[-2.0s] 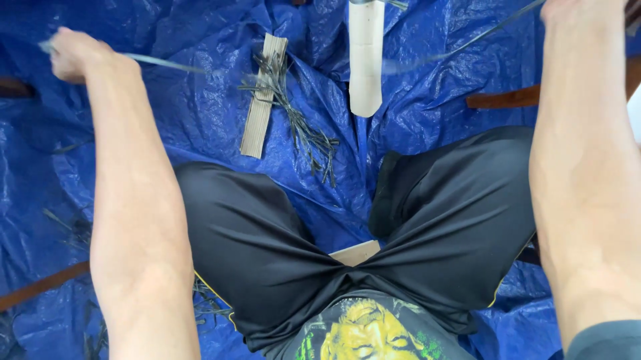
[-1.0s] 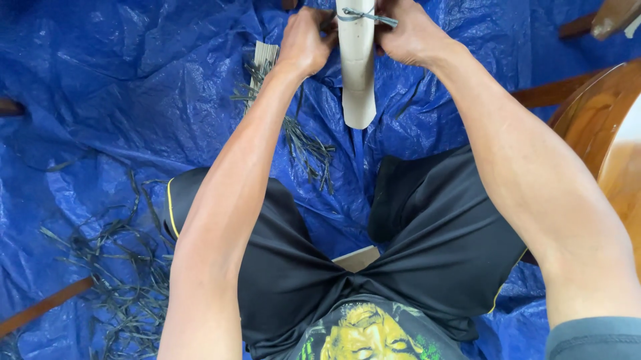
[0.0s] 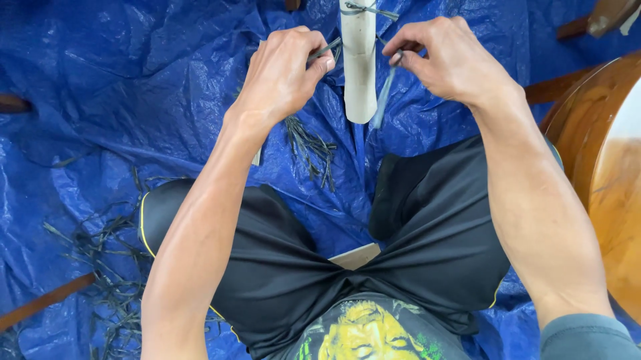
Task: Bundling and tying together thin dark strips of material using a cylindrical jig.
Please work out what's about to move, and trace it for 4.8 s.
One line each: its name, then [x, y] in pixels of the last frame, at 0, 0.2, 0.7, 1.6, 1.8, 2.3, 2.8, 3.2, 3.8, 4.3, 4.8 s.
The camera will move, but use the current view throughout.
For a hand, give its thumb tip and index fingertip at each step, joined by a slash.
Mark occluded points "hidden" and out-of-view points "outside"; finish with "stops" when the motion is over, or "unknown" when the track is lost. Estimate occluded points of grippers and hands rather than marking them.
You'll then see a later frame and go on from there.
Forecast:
long dark tying strip: [339, 43] [340, 56] [347, 53] [346, 42] [352, 43] [356, 34] [357, 35] [355, 32] [348, 28] [354, 29] [345, 24]
left hand: [329, 62]/[321, 59] [333, 71]/[324, 68] [351, 76]/[341, 69] outside/[303, 5] [332, 27]/[336, 25] [359, 31]/[365, 58] [322, 22]/[335, 31] [312, 12]/[322, 21] [308, 13]/[317, 18] [338, 24]/[335, 30] [356, 22]/[351, 17]
right hand: [402, 55]/[387, 47] [393, 56]/[382, 50] [370, 48]/[360, 39] [358, 40]/[350, 46] [360, 50]/[359, 44] [371, 38]/[380, 33] [404, 27]/[413, 21] [395, 16]/[394, 27] [372, 36]/[369, 34] [373, 21]/[378, 18] [361, 33]/[357, 21]

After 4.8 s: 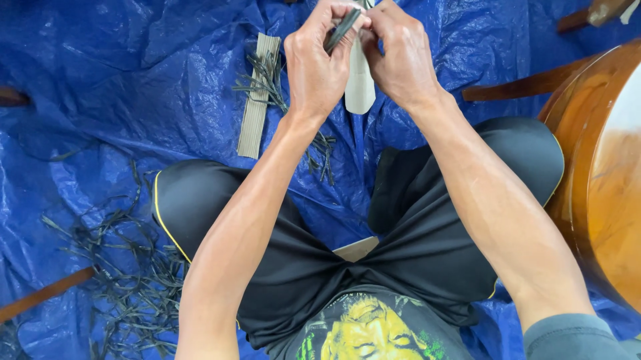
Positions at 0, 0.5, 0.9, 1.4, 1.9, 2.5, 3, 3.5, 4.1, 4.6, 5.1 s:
long dark tying strip: [351, 20] [357, 21] [354, 31] [366, 21] [363, 13] [365, 13] [366, 18] [356, 28] [368, 28] [377, 36] [380, 32]
left hand: [362, 18]/[357, 13] [354, 25]/[345, 19] [343, 23]/[332, 25] [363, 31]/[362, 12] [363, 20]/[353, 20] [365, 15]/[367, 26] outside/[337, 23] outside/[290, 18] [332, 29]/[335, 11] [346, 42]/[343, 41] [345, 42]/[339, 43]
right hand: [366, 30]/[363, 18] [367, 12]/[369, 20] [369, 16]/[369, 21] [374, 29]/[374, 21] [375, 21]/[382, 13] [374, 27]/[380, 23] [391, 23]/[400, 20] [360, 42]/[356, 53] [408, 42]/[394, 37] [398, 66]/[395, 74] [388, 65]/[393, 82]

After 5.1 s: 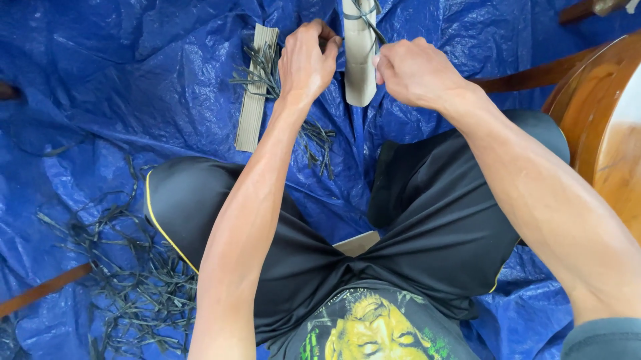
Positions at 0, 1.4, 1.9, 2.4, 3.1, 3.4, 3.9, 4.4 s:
long dark tying strip: [371, 28] [354, 43] [355, 46] [366, 41] [358, 53] [353, 46] [356, 58] [364, 47]
left hand: [335, 39]/[329, 40] [347, 44]/[338, 47] [353, 52]/[344, 50] [353, 67]/[345, 67] [368, 54]/[354, 56] [343, 20]/[339, 37] [348, 46]/[339, 51] [354, 41]/[356, 61]
right hand: [379, 62]/[385, 79] [363, 48]/[358, 40] [367, 51]/[376, 45] [366, 44]/[372, 41] [359, 61]/[353, 52] [358, 54]/[355, 51] [363, 64]/[362, 54] [362, 49]/[375, 48]

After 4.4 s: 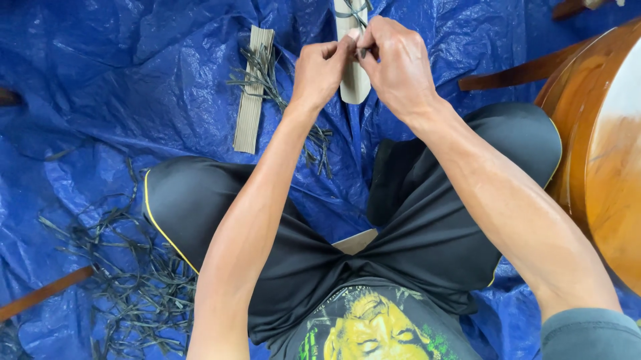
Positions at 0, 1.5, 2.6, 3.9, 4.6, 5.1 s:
left hand: [351, 40]/[353, 59] [354, 32]/[361, 45] [320, 25]/[325, 37] [354, 37]/[361, 49] [355, 40]/[360, 51] [357, 44]/[358, 52]
right hand: [359, 47]/[371, 46] [360, 44]/[372, 40] [379, 39]/[390, 40] [361, 55]/[364, 60] [366, 46]/[369, 53] [369, 40]/[372, 46]

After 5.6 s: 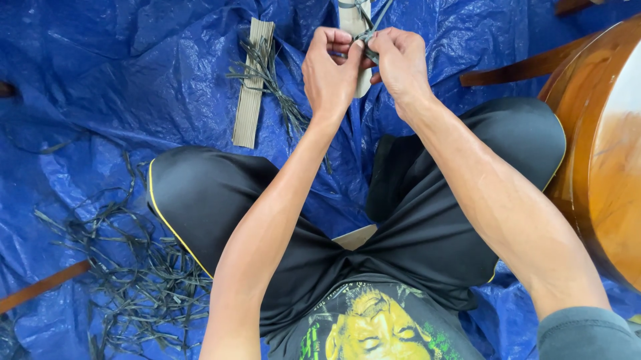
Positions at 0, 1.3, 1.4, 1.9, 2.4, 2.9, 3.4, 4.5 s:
long dark tying strip: [365, 36] [342, 47] stops
bundle of dark strips: [282, 98] [282, 98] [282, 98] [267, 106] [277, 107] [274, 92] [298, 98] [312, 105]
dark tying strip: hidden hidden hidden hidden hidden hidden [327, 82] [343, 100]
left hand: [359, 41]/[349, 43] [289, 60]/[289, 56] [284, 86]/[281, 83] [303, 111]/[288, 102] [289, 104]/[280, 104] [276, 85]/[277, 82] [301, 102]/[317, 93] [313, 106]/[331, 101]

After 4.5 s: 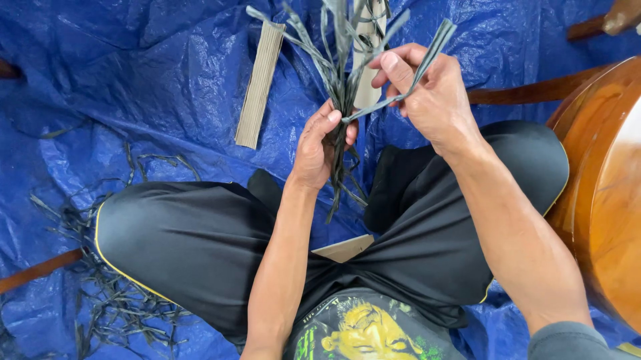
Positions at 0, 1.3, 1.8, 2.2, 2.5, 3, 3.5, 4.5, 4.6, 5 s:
bundle of dark strips: [340, 115] [280, 127] stops
dark tying strip: [369, 109] [409, 44] [348, 56] [407, 31] outside outside outside [374, 12] stops
left hand: [336, 112]/[354, 108] [300, 76]/[291, 65] [370, 19]/[374, 40] [371, 5]/[372, 14] [412, 4]/outside outside outside outside outside outside
right hand: [388, 57]/[377, 64] outside/[439, 5] outside outside outside outside/[379, 1] [356, 9]/[363, 19] outside outside outside

